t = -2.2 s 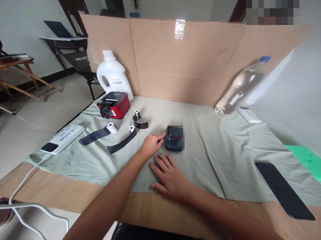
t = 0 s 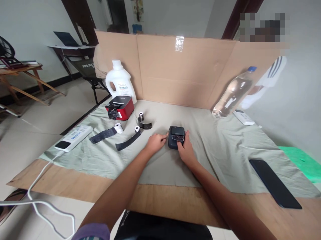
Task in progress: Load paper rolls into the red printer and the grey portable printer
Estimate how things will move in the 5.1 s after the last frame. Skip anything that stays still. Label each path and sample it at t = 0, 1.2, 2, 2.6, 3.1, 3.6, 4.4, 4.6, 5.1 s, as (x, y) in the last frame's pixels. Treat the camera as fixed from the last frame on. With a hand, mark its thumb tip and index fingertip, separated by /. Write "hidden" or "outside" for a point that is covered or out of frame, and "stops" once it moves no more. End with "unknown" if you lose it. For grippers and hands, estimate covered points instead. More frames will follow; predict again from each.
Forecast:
grey portable printer: (177, 137) (178, 135) (179, 138) (178, 135) (177, 135) (177, 135) (179, 135) (178, 126) (178, 126)
thin black paper roll with dark core: hidden (177, 132) (177, 135) (118, 122) (113, 140) (112, 140) stops
black paper roll with white ends: (141, 118) (141, 118) (141, 118) (141, 118) (141, 118) (141, 118) (160, 119) (169, 132) (176, 134)
left hand: (164, 139)/(169, 134) (172, 124)/(174, 123) (178, 135)/(179, 134) (118, 123)/(112, 121) (112, 140)/(101, 138) (141, 113)/(139, 110) (161, 118)/(162, 112) (170, 134)/(171, 128) (174, 136)/(166, 127)
right hand: (178, 140)/(187, 129) (178, 140)/(184, 130) (178, 141)/(182, 130) (178, 139)/(182, 130) (178, 139)/(182, 130) (178, 139)/(182, 130) (181, 138)/(184, 130) (182, 130)/(178, 128) (182, 132)/(178, 131)

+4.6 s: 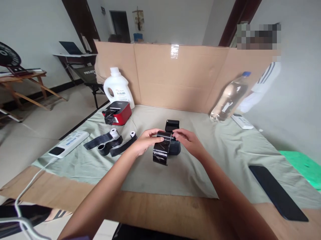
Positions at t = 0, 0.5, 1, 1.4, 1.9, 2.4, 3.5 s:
black paper roll with white ends: (164, 138) (171, 139) (172, 139) (171, 141) (172, 143) (173, 149) (173, 152)
left hand: (164, 139)/(165, 133) (169, 141)/(162, 132) (170, 148)/(169, 141) (170, 150)/(162, 159) (171, 157)/(165, 164) (171, 160)/(164, 166) (169, 138)/(166, 132)
right hand: (176, 136)/(172, 134) (177, 138)/(174, 136) (177, 135)/(174, 132) (175, 136)/(173, 135) (175, 126)/(175, 119) (175, 135)/(172, 131) (173, 137)/(173, 131)

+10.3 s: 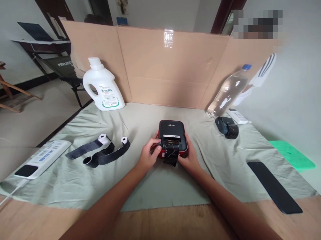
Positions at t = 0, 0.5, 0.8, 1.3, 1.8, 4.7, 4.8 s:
red printer with black lid: (173, 139) (172, 138) (172, 139) (171, 138) (170, 138) (166, 135) (168, 135)
black paper roll with white ends: hidden hidden hidden (172, 139) (173, 133) (121, 124) (121, 124)
left hand: (160, 146)/(161, 143) (159, 148)/(161, 141) (159, 148)/(160, 141) (159, 148)/(161, 140) (158, 148)/(161, 140) (150, 138)/(151, 132) (151, 138)/(151, 131)
right hand: (174, 153)/(185, 133) (174, 153)/(186, 132) (186, 145)/(186, 129) (176, 133)/(171, 130) (170, 137)/(169, 134) (101, 132)/(99, 128) (92, 142)/(89, 140)

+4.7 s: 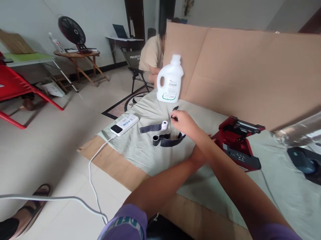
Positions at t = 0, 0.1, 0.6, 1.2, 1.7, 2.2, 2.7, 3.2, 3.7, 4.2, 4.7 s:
red printer with black lid: (236, 145) (237, 146) (237, 149) (242, 151) (248, 153) (246, 152) (241, 154) (235, 151) stops
thin black paper roll with dark core: (156, 140) (156, 140) (162, 129) (247, 145) (235, 148) (245, 156) stops
left hand: (214, 142)/(212, 135) (213, 141)/(211, 135) (214, 142)/(213, 135) (222, 148)/(219, 139) (234, 160)/(239, 153) (236, 161)/(241, 156) (236, 165)/(242, 158) (209, 124)/(208, 121) (227, 143)/(222, 135) (227, 141)/(222, 135) (226, 144)/(222, 134)
right hand: (171, 120)/(169, 116) (165, 126)/(162, 123) (164, 130)/(163, 127) (249, 142)/(242, 140) (238, 143)/(228, 139) (261, 137)/(259, 142) (259, 145)/(258, 136) (253, 153)/(253, 141) (251, 153)/(251, 141) (260, 152)/(252, 140) (256, 154)/(253, 139)

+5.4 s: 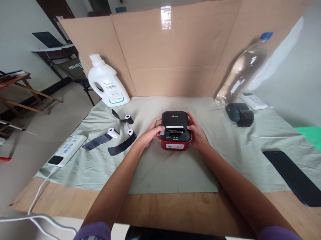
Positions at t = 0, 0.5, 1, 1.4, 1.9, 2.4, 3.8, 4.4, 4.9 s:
red printer with black lid: (176, 131) (175, 131) (176, 131) (176, 129) (176, 130) (176, 130) (176, 131) (176, 131) (131, 103)
black paper roll with white ends: (128, 119) (128, 119) (128, 119) (128, 119) (128, 119) (128, 119) (113, 136) (111, 138) hidden
left hand: (165, 128)/(164, 119) (165, 127)/(164, 119) (164, 120)/(164, 120) (164, 128)/(164, 119) (163, 124)/(163, 120) (128, 121)/(132, 115) (116, 134)/(114, 128) (166, 126)/(169, 120) (120, 99)/(125, 95)
right hand: (187, 127)/(186, 112) (187, 127)/(185, 113) (188, 120)/(183, 112) (186, 126)/(182, 114) (187, 124)/(184, 114) (187, 124)/(184, 114) (187, 124)/(185, 115) (188, 143)/(187, 127) (136, 116)/(142, 99)

